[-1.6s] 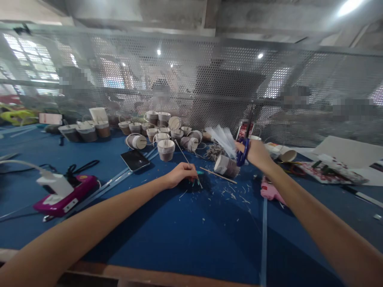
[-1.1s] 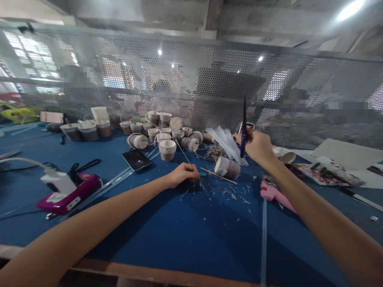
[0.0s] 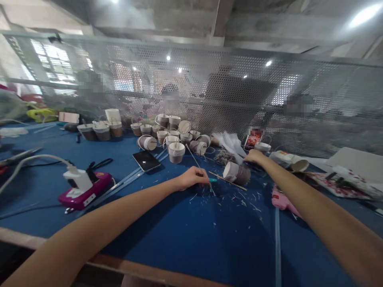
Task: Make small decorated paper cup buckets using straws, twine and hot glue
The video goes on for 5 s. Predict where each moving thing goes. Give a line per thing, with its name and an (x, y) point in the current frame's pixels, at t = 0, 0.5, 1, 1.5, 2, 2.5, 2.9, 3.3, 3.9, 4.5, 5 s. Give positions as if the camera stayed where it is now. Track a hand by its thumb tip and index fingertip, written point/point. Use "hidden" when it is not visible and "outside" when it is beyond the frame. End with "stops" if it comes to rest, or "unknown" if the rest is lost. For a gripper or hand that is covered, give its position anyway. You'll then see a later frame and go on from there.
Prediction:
blue-handled scissors: (242, 159) (248, 163) (258, 170) stops
decorated paper cup: (236, 174) (232, 170) (216, 171) (215, 174) (216, 173) (233, 194) (240, 201) (207, 168) stops
short piece of twine: (211, 187) (205, 181) (198, 169) (203, 172) (194, 188) hidden hidden hidden (218, 157) (216, 152) (215, 143)
left hand: (212, 182)/(209, 185) (209, 175)/(200, 179) (203, 162)/(195, 168) (210, 161)/(199, 166) (213, 186)/(203, 189) (224, 150)/(220, 153) (226, 197)/(255, 199) (202, 175)/(209, 159) (207, 134)/(203, 135) (213, 152)/(209, 159) (210, 143)/(210, 150)
right hand: (243, 159)/(247, 159) (230, 180)/(231, 162) (220, 178)/(225, 160) (213, 186)/(226, 161) (222, 172)/(219, 174) (235, 157)/(238, 160) (242, 153)/(249, 157) (225, 152)/(226, 158) (219, 156)/(223, 161) (218, 146)/(219, 158) (215, 138)/(220, 152)

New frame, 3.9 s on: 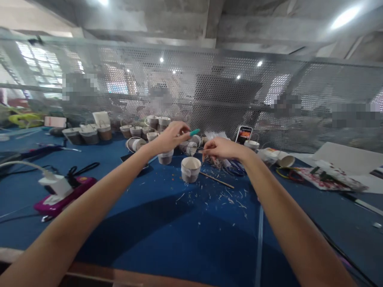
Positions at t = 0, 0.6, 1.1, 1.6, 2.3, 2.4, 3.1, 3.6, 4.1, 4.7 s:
short piece of twine: (202, 156) (199, 152) (199, 143) stops
left hand: (190, 134)/(187, 135) (197, 151)/(193, 158) (195, 143)/(194, 150) (194, 141)/(189, 147) (194, 141)/(189, 146) (194, 140)/(189, 146) (192, 140)/(188, 145) (192, 137)/(189, 144) (191, 139)/(189, 145) (190, 139)/(186, 143)
right hand: (202, 155)/(207, 161) (200, 145)/(202, 158) (199, 138)/(204, 151) (199, 139)/(208, 147) (199, 139)/(209, 149) (200, 139)/(211, 149) (202, 135)/(208, 147) (200, 134)/(204, 147) (203, 138)/(208, 147) (207, 138)/(211, 147)

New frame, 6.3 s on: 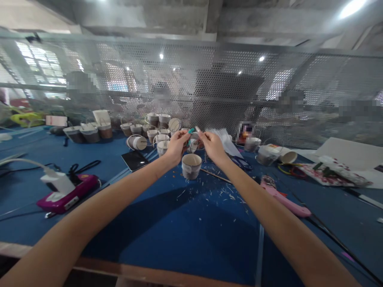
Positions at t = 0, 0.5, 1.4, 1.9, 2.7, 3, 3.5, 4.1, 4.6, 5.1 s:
short piece of twine: (195, 132) (194, 135) (192, 133) (192, 145) (196, 151) stops
left hand: (190, 134)/(188, 135) (187, 131)/(184, 133) (183, 130)/(185, 131) (186, 135)/(187, 135) (191, 144)/(191, 143) (191, 144)/(191, 145) (191, 146)/(190, 142) (193, 146)/(188, 158) stops
right hand: (198, 130)/(200, 142) (205, 124)/(200, 143) (198, 135)/(197, 143) (196, 147)/(195, 150) (200, 154)/(201, 158) (200, 153)/(201, 157) (199, 148)/(201, 159) (197, 145)/(204, 157) (197, 145)/(203, 157) (198, 146)/(202, 155)

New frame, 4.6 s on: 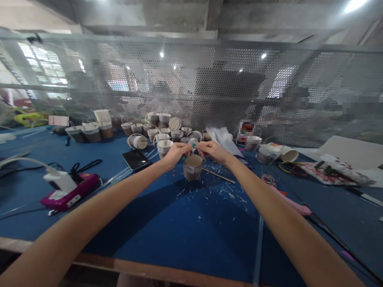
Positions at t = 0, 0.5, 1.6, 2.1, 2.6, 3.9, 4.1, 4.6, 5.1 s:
decorated paper cup: (193, 167) (193, 167) (193, 167) (194, 164) (189, 156) (194, 165) (193, 165) (194, 168) (194, 169)
pink hot glue gun: (289, 202) (289, 202) (289, 202) (289, 202) (289, 202) (236, 163) (228, 173) (222, 174) (222, 173)
short piece of twine: (195, 147) (195, 147) (196, 147) (201, 149) (200, 153) (204, 171) (204, 174) (203, 179) (203, 179)
left hand: (194, 145)/(188, 157) (193, 146)/(189, 157) (191, 145)/(192, 147) (195, 175)/(192, 155) (191, 167)/(190, 146) (189, 176)/(197, 156) (194, 174)/(198, 157) (189, 154)/(200, 159) (189, 155)/(200, 157)
right hand: (196, 144)/(202, 156) (197, 145)/(201, 154) (199, 148)/(203, 156) (204, 138)/(206, 147) (232, 194)/(229, 187) (238, 164)/(234, 174) (225, 174)/(226, 181) (215, 182)/(217, 183) (219, 184)/(223, 186)

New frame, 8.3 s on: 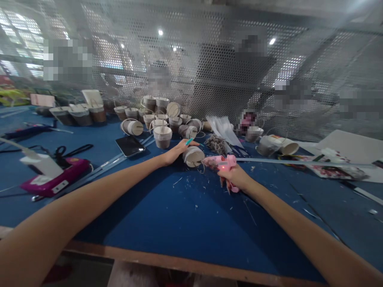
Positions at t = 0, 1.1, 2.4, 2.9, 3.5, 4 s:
pink hot glue gun: (224, 164) (228, 165) (250, 174) stops
right hand: (218, 175)/(221, 178) (221, 173)/(225, 177) (205, 174)/(211, 180) (207, 171)/(211, 181) stops

